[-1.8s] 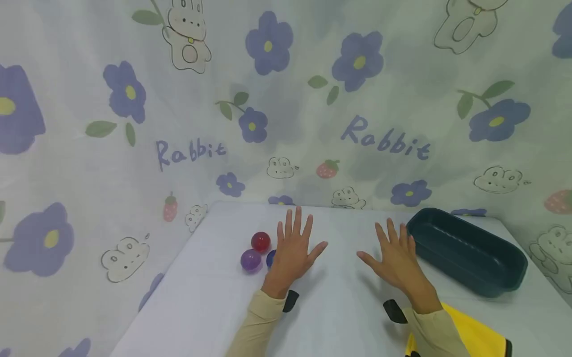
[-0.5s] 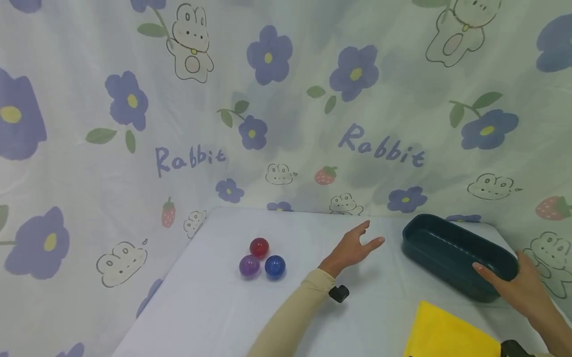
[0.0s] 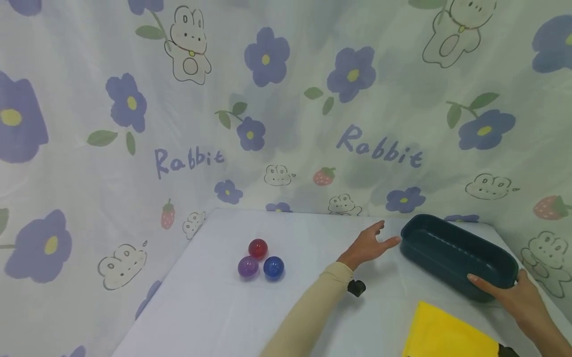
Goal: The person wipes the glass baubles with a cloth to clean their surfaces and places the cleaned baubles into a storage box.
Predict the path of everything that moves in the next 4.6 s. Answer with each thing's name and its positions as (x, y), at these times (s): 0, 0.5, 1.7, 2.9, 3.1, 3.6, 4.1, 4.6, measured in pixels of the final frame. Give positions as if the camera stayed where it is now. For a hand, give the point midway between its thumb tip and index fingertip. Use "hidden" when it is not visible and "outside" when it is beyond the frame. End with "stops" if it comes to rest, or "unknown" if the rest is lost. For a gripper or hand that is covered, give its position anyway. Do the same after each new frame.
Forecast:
dark teal storage box: (458, 257) (457, 256) (446, 259) (414, 252) (408, 251) (391, 248) (379, 246) (364, 246)
left hand: (384, 231) (391, 237) (396, 246) (366, 244) (360, 244) (345, 243) (334, 243) (321, 244)
right hand: (495, 277) (491, 283) (479, 277) (443, 263) (438, 262) (420, 259) (407, 258) (390, 256)

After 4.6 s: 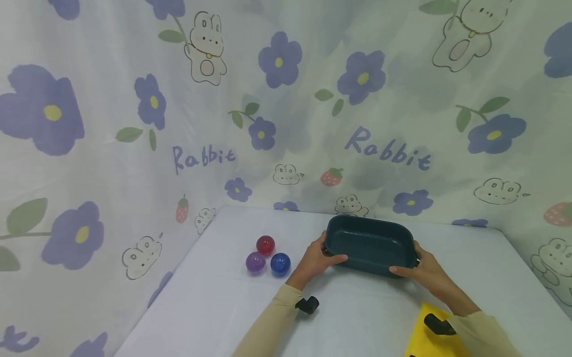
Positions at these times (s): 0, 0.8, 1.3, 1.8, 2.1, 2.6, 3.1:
dark teal storage box: (370, 245) (354, 245) (349, 246) stops
left hand: (328, 242) (313, 244) (309, 246) stops
right hand: (396, 255) (379, 253) unknown

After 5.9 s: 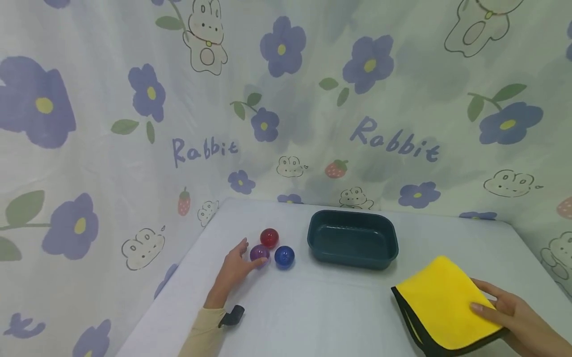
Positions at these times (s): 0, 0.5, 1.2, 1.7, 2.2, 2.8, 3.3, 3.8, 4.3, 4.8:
yellow cloth with black trim: hidden (433, 288) (408, 263) (382, 242) (373, 240) (373, 240) (364, 236) (368, 238) (377, 242) (373, 247)
purple glass bauble: (259, 256) (259, 256) (279, 240) (326, 234) (347, 237) (351, 237) (345, 239) (350, 242) (356, 245) (354, 239)
left hand: (245, 250) (249, 256) (269, 239) (318, 234) (341, 235) (346, 233) (344, 239) (349, 245) (353, 246) (352, 241)

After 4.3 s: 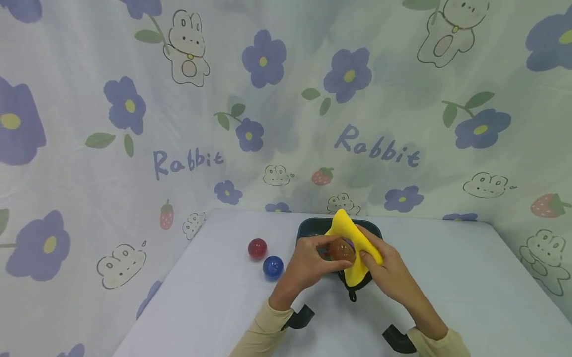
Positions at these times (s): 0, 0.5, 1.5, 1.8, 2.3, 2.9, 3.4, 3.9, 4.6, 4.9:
left hand: (339, 252) (337, 248) (333, 245) (338, 254) (340, 257) (341, 252) (337, 245) (333, 240) (334, 244) (339, 250)

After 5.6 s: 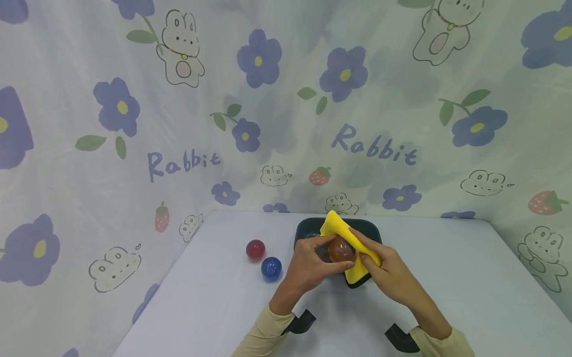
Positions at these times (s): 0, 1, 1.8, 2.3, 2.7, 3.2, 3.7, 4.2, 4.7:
purple glass bauble: (341, 251) (337, 243) (332, 242) (331, 245) (335, 249) (337, 251) (337, 247) (334, 241) (331, 241)
left hand: (340, 250) (332, 242) (327, 240) (328, 244) (334, 251) (335, 251) (334, 247) (329, 240) (327, 239)

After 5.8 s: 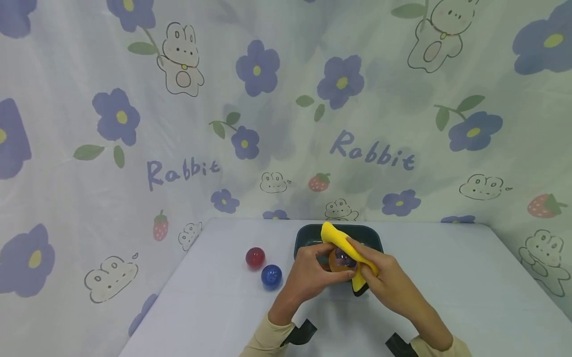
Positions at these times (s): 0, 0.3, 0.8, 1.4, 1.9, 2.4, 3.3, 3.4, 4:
purple glass bauble: (342, 260) (342, 260) (339, 255) (335, 248) (334, 248) (335, 252) (342, 261) (341, 259) (338, 252)
left hand: (342, 262) (341, 260) (336, 255) (330, 246) (329, 245) (333, 253) (340, 259) (339, 258) (335, 250)

